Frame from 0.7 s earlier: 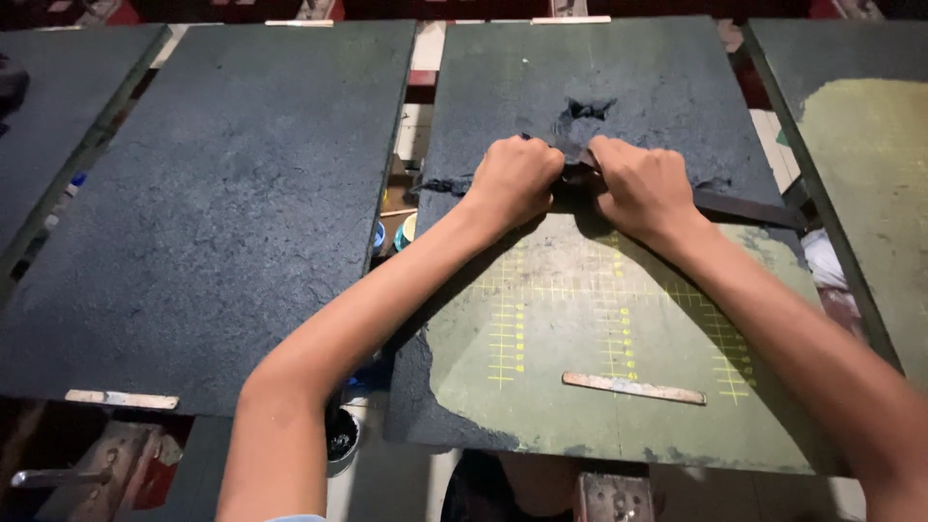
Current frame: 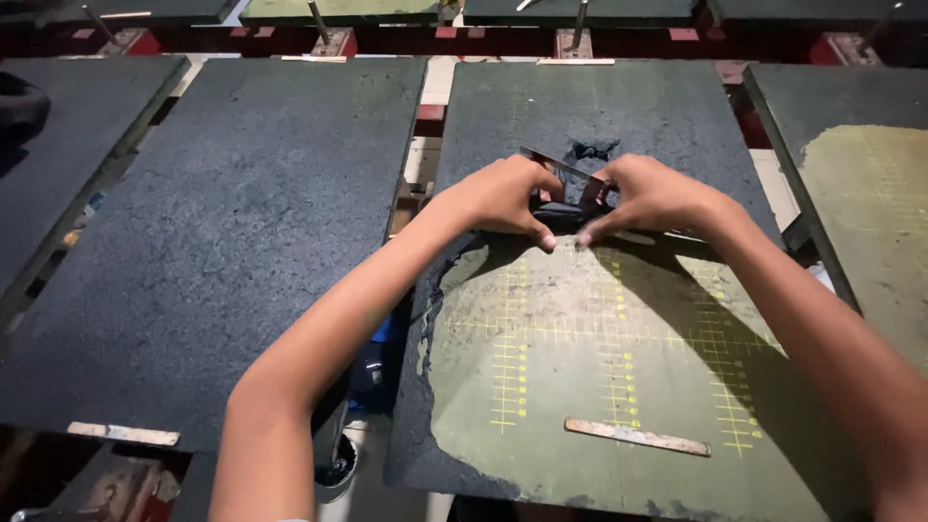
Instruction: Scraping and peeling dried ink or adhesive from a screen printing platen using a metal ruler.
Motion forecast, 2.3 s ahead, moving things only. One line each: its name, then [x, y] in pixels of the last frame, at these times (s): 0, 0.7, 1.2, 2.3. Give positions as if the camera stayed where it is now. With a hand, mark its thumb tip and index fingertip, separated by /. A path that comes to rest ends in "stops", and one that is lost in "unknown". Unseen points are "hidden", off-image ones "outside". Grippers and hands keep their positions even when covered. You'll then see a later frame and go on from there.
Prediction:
dark metal ruler: [577, 177] [571, 195] [583, 192] [571, 196]
dark dried ink layer: [563, 218] [580, 232] [571, 209] [575, 226]
left hand: [557, 248]/[566, 205] [543, 231]/[543, 225] [549, 219]/[540, 210] [551, 235]/[539, 215]
right hand: [585, 248]/[588, 222] [611, 232]/[605, 216] [598, 222]/[609, 217] [600, 231]/[607, 217]

